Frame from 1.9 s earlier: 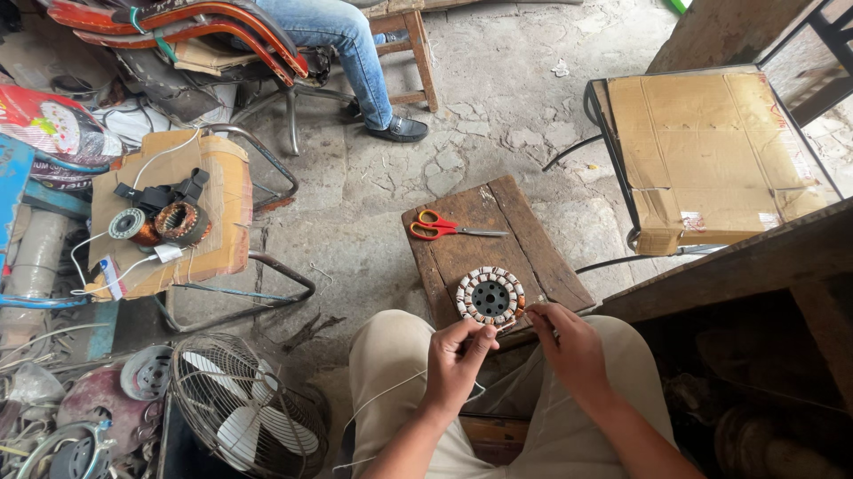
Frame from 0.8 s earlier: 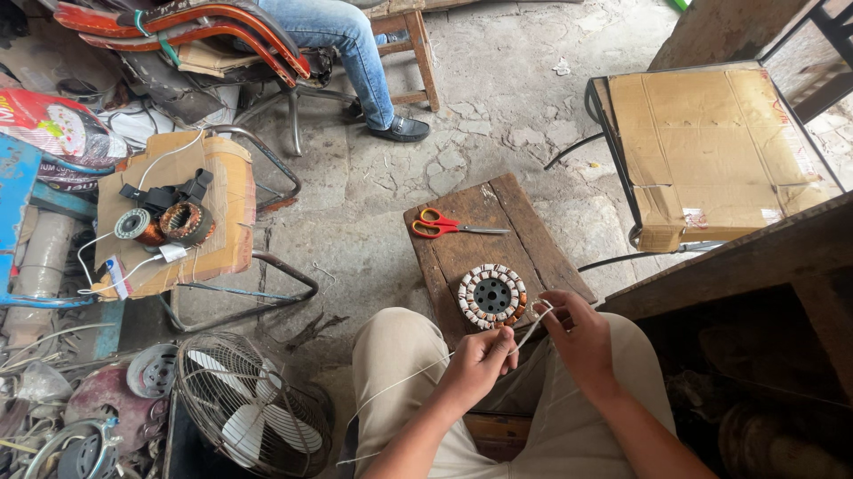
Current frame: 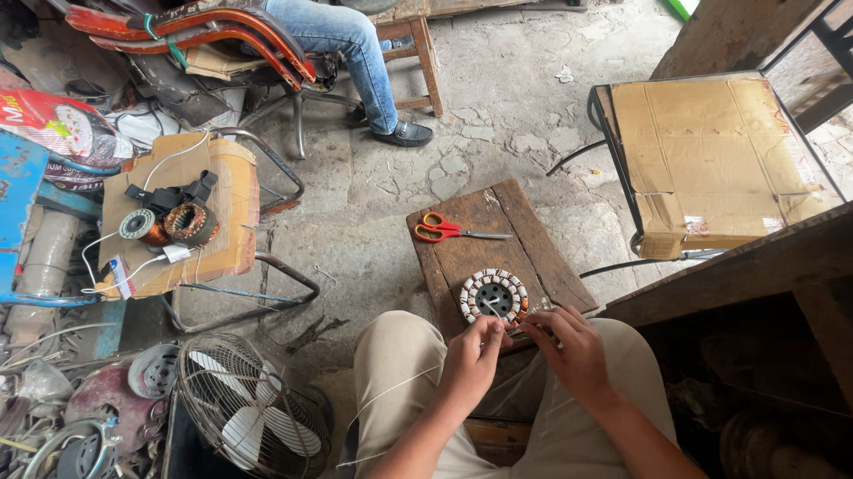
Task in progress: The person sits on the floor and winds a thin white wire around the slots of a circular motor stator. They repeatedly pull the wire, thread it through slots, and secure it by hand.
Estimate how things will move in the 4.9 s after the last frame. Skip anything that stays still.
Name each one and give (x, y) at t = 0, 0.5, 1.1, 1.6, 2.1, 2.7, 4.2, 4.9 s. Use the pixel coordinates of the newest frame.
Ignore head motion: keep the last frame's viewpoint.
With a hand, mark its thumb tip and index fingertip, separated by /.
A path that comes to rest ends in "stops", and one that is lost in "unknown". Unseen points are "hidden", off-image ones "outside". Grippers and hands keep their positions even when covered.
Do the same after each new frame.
thin white string: (501, 319) (517, 333) (490, 319) (492, 319) (491, 323) (489, 315) (522, 330) (522, 331)
left hand: (499, 324)/(502, 331) (519, 334)/(517, 347) (462, 303)/(483, 324) (465, 299)/(482, 318) (468, 300)/(483, 318) (468, 300)/(484, 320) (516, 324)/(526, 327) (516, 326)/(526, 329)
right hand: (526, 329)/(529, 320) (531, 320)/(531, 310) (521, 314)/(524, 303) (514, 321)/(516, 314) (510, 326)/(514, 317) (506, 322)/(506, 310) (515, 338)/(519, 343) (513, 341)/(521, 343)

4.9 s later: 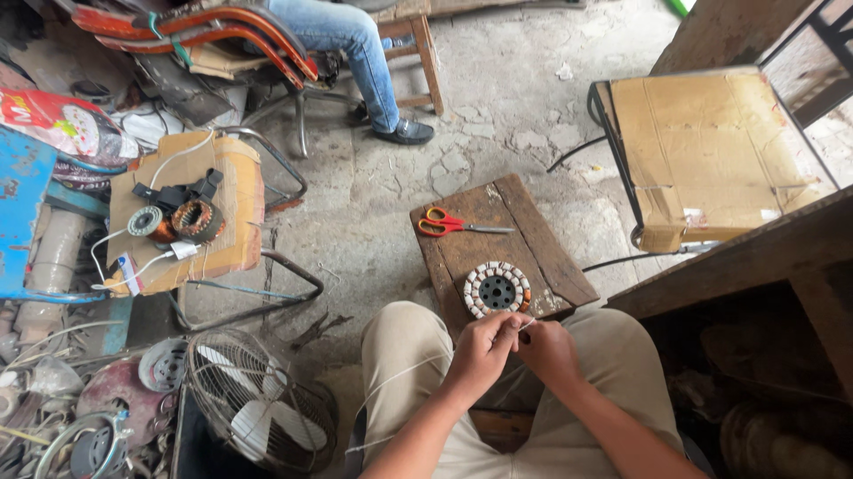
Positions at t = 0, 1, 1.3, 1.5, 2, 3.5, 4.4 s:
thin white string: (524, 326) (518, 324) (521, 324) (512, 333) (509, 330) (499, 340) (490, 327)
left hand: (518, 319)/(528, 322) (526, 327)/(524, 317) (524, 327)/(527, 316) (523, 325)/(531, 319) (523, 325)/(525, 315) (508, 312)/(496, 285) (486, 295)/(493, 285)
right hand: (515, 337)/(523, 339) (521, 359)/(526, 354) (515, 367)/(520, 361) (513, 378)/(525, 376) (534, 422)/(546, 421) (510, 385)/(508, 383) (496, 321)/(504, 319)

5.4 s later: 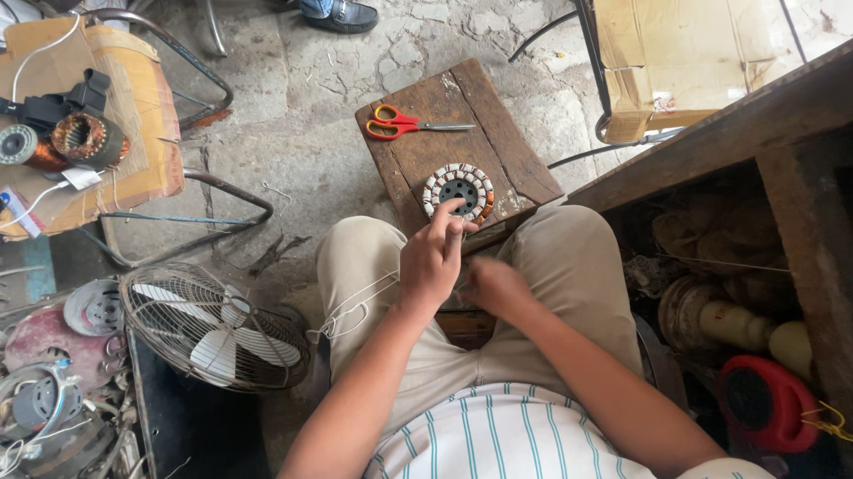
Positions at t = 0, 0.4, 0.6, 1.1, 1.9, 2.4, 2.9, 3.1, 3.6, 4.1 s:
thin white string: (461, 257) (468, 236) (471, 236) (450, 307) (465, 302) (466, 242) (471, 241) (470, 241) (473, 306) (474, 250)
left hand: (458, 219)/(463, 202) (461, 218)/(472, 203) (465, 218)/(475, 206) (481, 227)/(479, 218) (487, 230)/(490, 220) (453, 207)/(468, 213) (464, 214)/(476, 221) stops
right hand: (466, 296)/(473, 280) (468, 236)/(465, 232) (465, 234)/(460, 229) (458, 300)/(453, 297) (469, 248)/(466, 240) (476, 236)/(479, 232) (467, 236)/(462, 226) (459, 243)/(453, 238) (500, 373)/(496, 373) (466, 242)/(468, 236)

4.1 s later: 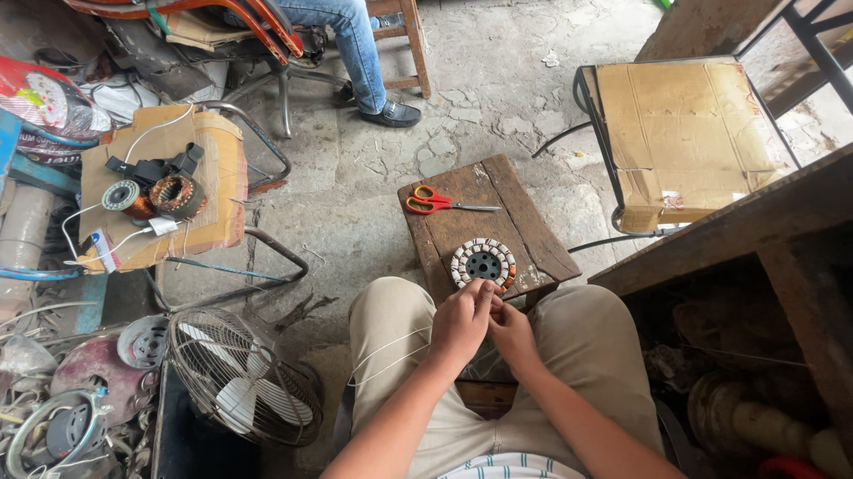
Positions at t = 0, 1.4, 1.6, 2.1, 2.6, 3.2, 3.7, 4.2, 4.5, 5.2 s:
thin white string: (489, 319) (492, 331) (495, 357) (488, 307) (493, 300) (488, 301) (474, 310) (477, 318) (481, 340) (487, 319)
left hand: (489, 284)/(495, 296) (491, 283)/(490, 294) (490, 284)/(490, 293) (501, 315)/(493, 287) (489, 284)/(490, 272) (494, 276)/(501, 269) (478, 261)/(489, 258) (487, 272)/(496, 271) (490, 288)/(495, 283) (493, 292)/(499, 293)
right hand: (482, 313)/(483, 308) (495, 358)/(499, 361) (509, 426)/(522, 432) (506, 294)/(500, 298) (499, 312)/(501, 327) (490, 310)/(486, 316) (484, 311)/(491, 315) (482, 323)/(488, 328) (477, 411)/(475, 409) (477, 326)/(492, 323)

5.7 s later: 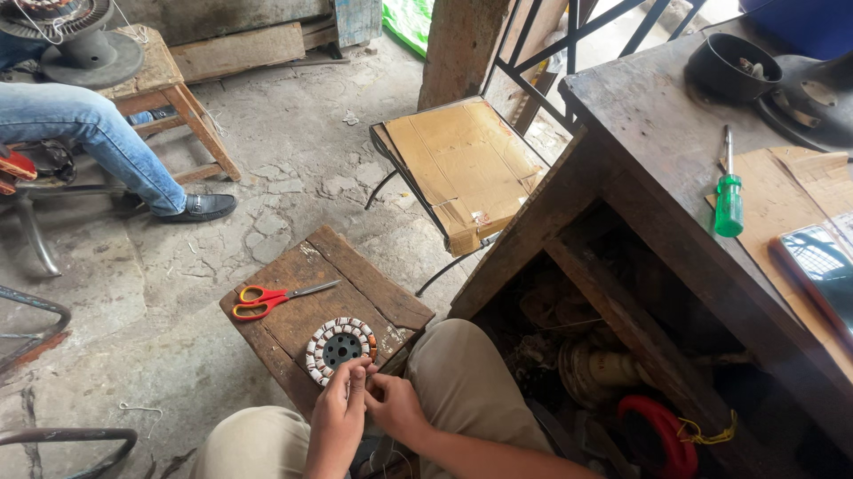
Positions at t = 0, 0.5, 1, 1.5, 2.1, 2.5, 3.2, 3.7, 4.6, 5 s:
thin white string: (367, 386) (364, 392) (362, 386) (359, 402) (358, 384) (361, 383) (374, 381) (376, 411) stops
left hand: (358, 366)/(366, 362) (350, 363)/(360, 358) (325, 359)/(341, 354) (312, 351)/(338, 346) (326, 352)/(348, 352) (326, 352)/(350, 352) (333, 352)/(353, 352) (330, 352)/(350, 352) (354, 369)/(349, 359) (354, 354)/(350, 354)
right hand: (358, 391)/(369, 397) (365, 407)/(379, 408) (371, 395)/(385, 399) (365, 392)/(376, 408) (365, 375)/(373, 370) (371, 381)/(377, 382) (391, 392)/(388, 403) (405, 407)/(399, 427) outside outside

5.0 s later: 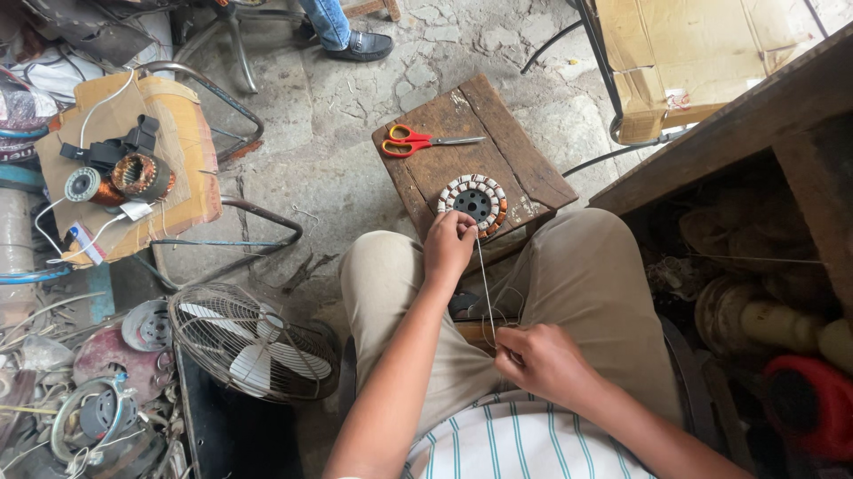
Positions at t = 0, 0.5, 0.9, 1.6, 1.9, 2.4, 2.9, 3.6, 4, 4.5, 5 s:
thin white string: (485, 286) (496, 297) (461, 307) (323, 370) (368, 371) (364, 325) (407, 279) (426, 339) (461, 252) (336, 278) (314, 348)
left hand: (473, 227)/(470, 226) (508, 280)/(495, 283) (449, 371)/(433, 383) (219, 477)/(253, 448) outside (156, 388)/(172, 383) (447, 333)/(430, 295) (284, 332)/(273, 315) (443, 245)/(449, 252) (121, 334)/(152, 326) outside
right hand: (503, 353)/(512, 354) (528, 339)/(522, 330) (575, 256)/(565, 271) (446, 376)/(455, 370) (410, 478)/(389, 452) (592, 251)/(576, 281) (475, 293)/(460, 314) (530, 258)/(526, 285) (504, 247)/(501, 270) (511, 231)/(507, 234) (558, 207)/(560, 205)

